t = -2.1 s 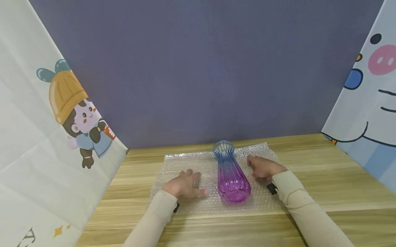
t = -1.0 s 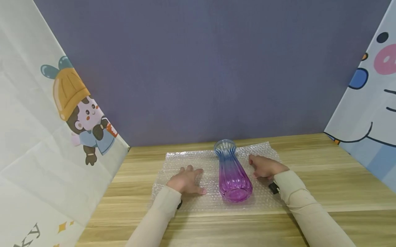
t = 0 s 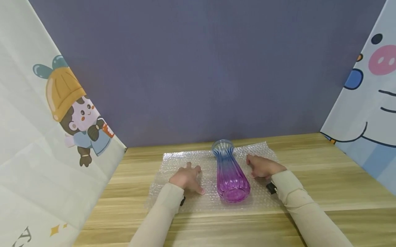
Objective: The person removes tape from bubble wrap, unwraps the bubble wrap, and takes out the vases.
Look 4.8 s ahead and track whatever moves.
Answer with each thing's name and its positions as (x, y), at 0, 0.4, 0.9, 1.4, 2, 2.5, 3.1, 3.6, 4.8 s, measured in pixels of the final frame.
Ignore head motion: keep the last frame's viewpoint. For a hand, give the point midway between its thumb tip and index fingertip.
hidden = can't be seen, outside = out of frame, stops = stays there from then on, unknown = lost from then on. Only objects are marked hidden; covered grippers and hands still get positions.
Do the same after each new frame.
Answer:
right hand: (252, 172) (252, 172) (252, 172) (252, 173) (252, 173) (249, 162) (239, 151) (232, 157) (230, 159)

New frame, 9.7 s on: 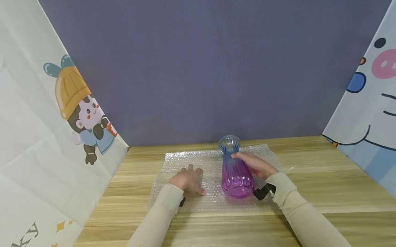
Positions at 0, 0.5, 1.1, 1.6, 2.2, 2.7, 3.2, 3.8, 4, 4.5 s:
blue and purple glass vase: (235, 169) (237, 166) (237, 163) (238, 162) (239, 160) (239, 158) (240, 154) stops
right hand: (234, 157) (237, 154) (238, 153) (239, 152) (241, 149) (243, 148) (243, 144) stops

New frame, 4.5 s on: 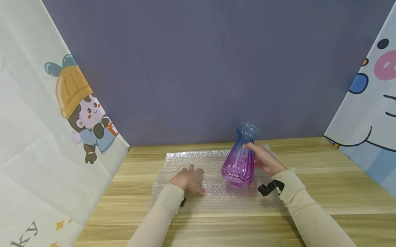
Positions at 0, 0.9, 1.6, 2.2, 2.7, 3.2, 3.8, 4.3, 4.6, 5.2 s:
blue and purple glass vase: (241, 156) (243, 156) (246, 155) (247, 153) (248, 152) (250, 150) (251, 148) (253, 146) stops
right hand: (245, 148) (247, 147) (250, 146) (250, 145) (252, 143) (255, 140) (257, 139) (259, 138) stops

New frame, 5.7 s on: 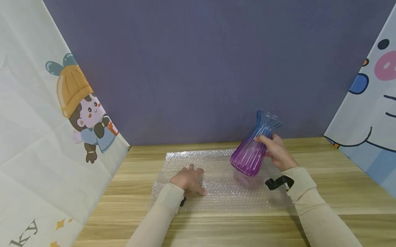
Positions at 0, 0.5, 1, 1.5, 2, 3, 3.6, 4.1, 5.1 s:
blue and purple glass vase: (256, 144) (258, 143) (260, 142) (261, 141) (263, 140) (269, 152) (272, 151) (276, 150) (281, 149)
right hand: (261, 136) (264, 134) (266, 133) (269, 132) (270, 130) (275, 144) (279, 143) (283, 143) (286, 142)

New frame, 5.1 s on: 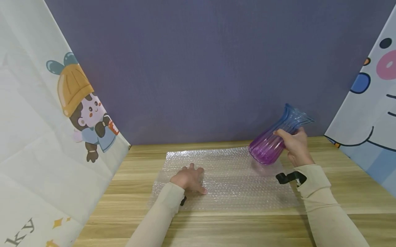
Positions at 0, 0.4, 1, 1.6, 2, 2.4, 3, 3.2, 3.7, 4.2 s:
blue and purple glass vase: (280, 134) (281, 135) (285, 133) (289, 133) (292, 132) (295, 132) (299, 134) (300, 134) (302, 134) (306, 135)
right hand: (284, 127) (285, 127) (288, 127) (292, 127) (296, 126) (298, 126) (301, 127) (302, 127) (305, 128) (310, 128)

